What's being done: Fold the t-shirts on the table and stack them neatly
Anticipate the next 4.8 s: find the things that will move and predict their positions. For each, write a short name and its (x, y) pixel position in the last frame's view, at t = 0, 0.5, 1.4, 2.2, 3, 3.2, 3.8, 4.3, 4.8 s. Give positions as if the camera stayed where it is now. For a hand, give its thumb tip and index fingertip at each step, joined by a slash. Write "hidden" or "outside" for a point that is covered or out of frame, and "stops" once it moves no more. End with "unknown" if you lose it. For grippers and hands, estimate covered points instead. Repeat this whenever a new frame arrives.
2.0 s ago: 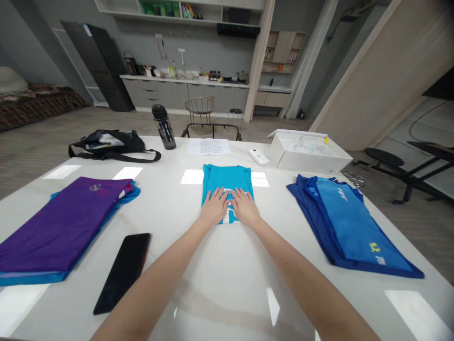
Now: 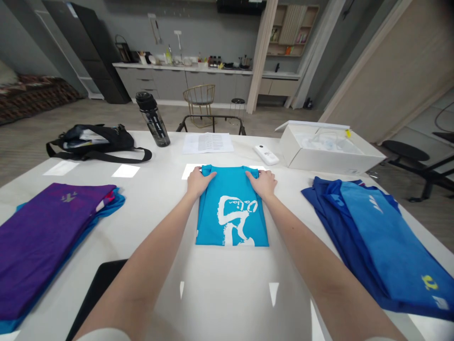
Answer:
turquoise t-shirt with white print: (231, 205) (231, 202) hidden outside outside stops
purple t-shirt with pink striped sleeve: (43, 237) (43, 237) (43, 237) (43, 237) (43, 237) (43, 237) (43, 237) (57, 226) (75, 199)
left hand: (215, 173)/(203, 167) (214, 170)/(212, 169) unknown

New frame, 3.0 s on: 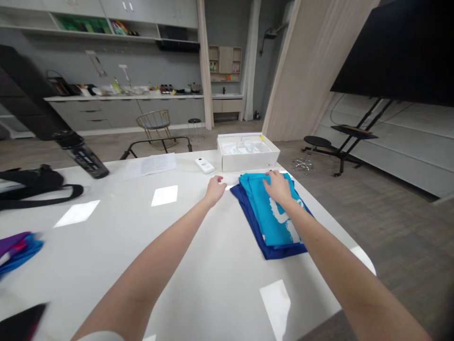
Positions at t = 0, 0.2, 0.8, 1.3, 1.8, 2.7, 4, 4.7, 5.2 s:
purple t-shirt with pink striped sleeve: (11, 246) (11, 246) (11, 246) outside outside (42, 257) (134, 253) hidden hidden
left hand: (225, 184)/(222, 178) (190, 198)/(192, 194) outside outside outside outside (85, 212)/(105, 199) unknown
right hand: (265, 179)/(265, 175) (216, 193)/(216, 195) (22, 272)/(25, 268) outside outside (175, 173)/(175, 176) (169, 184)/(177, 182) (137, 240)/(142, 225) unknown

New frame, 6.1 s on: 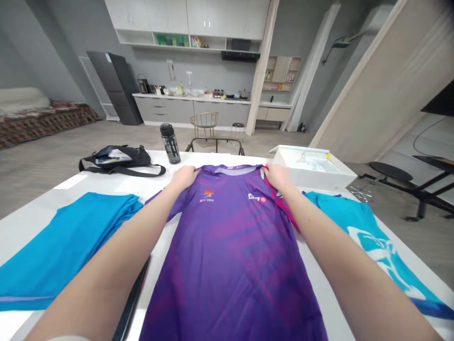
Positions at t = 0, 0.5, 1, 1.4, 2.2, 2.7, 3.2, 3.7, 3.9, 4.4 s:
purple t-shirt with pink striped sleeve: (231, 251) (229, 237) (227, 240) (228, 242) (222, 234) stops
left hand: (201, 169)/(195, 175) (202, 175)/(201, 171) (215, 185)/(211, 178) (191, 190)/(191, 185) (180, 191)/(181, 182) (201, 183)/(202, 178) (213, 175)/(209, 171) (216, 187)/(216, 177) (219, 204)/(215, 193) (222, 244)/(216, 226)
right hand: (262, 167)/(266, 170) (251, 173)/(255, 170) (241, 187)/(245, 181) (277, 192)/(275, 191) (269, 195)/(271, 187) (254, 185)/(251, 182) (234, 175)/(236, 173) (233, 186)/(235, 179) (236, 204)/(240, 194) (249, 242)/(251, 225)

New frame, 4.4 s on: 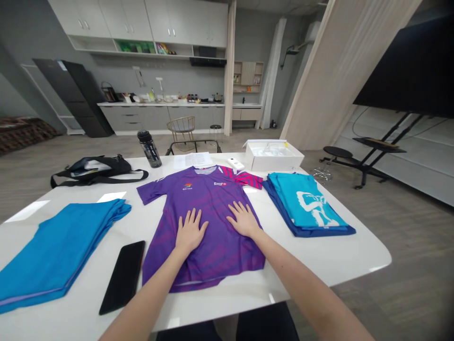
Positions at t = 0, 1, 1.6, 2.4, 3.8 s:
left hand: (206, 222)/(200, 211) (181, 296)/(183, 276) (170, 310)/(177, 294) (154, 301)/(157, 285) (133, 327)/(137, 310)
right hand: (228, 217)/(229, 205) (258, 277)/(252, 257) (275, 282)/(265, 269) (287, 267)/(279, 256) (295, 283)/(286, 273)

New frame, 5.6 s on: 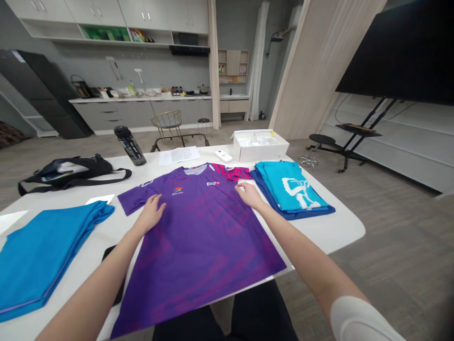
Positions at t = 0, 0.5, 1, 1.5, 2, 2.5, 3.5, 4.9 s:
left hand: (165, 203)/(162, 195) (152, 189)/(148, 185) (147, 190)/(142, 186) (170, 181)/(165, 176) (183, 183)/(179, 175) (193, 199)/(188, 191) (197, 231)/(194, 217) (181, 249)/(175, 231)
right hand: (236, 187)/(235, 188) (236, 172)/(235, 169) (231, 171)/(241, 168) (212, 171)/(217, 165) (208, 177)/(211, 170) (210, 188)/(213, 179) (216, 217)/(218, 204) (225, 237)/(223, 219)

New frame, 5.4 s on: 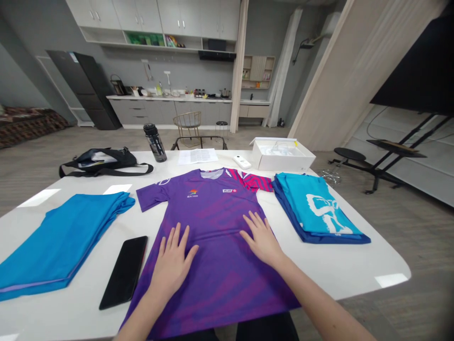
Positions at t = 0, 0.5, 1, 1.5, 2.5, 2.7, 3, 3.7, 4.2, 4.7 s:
left hand: (195, 245)/(188, 226) (166, 184)/(162, 179) (162, 186)/(156, 182) (185, 179)/(182, 173) (201, 181)/(196, 176) (204, 188)/(199, 181) (207, 201)/(202, 192) (215, 262)/(214, 239) (212, 273)/(205, 246) (210, 276)/(203, 252)
right hand: (241, 230)/(243, 214) (248, 175)/(248, 174) (246, 176)/(252, 172) (231, 174)/(234, 168) (225, 179)/(229, 173) (222, 182)/(227, 175) (220, 196)/(224, 188) (233, 264)/(231, 240) (241, 279)/(239, 251) (241, 279)/(239, 252)

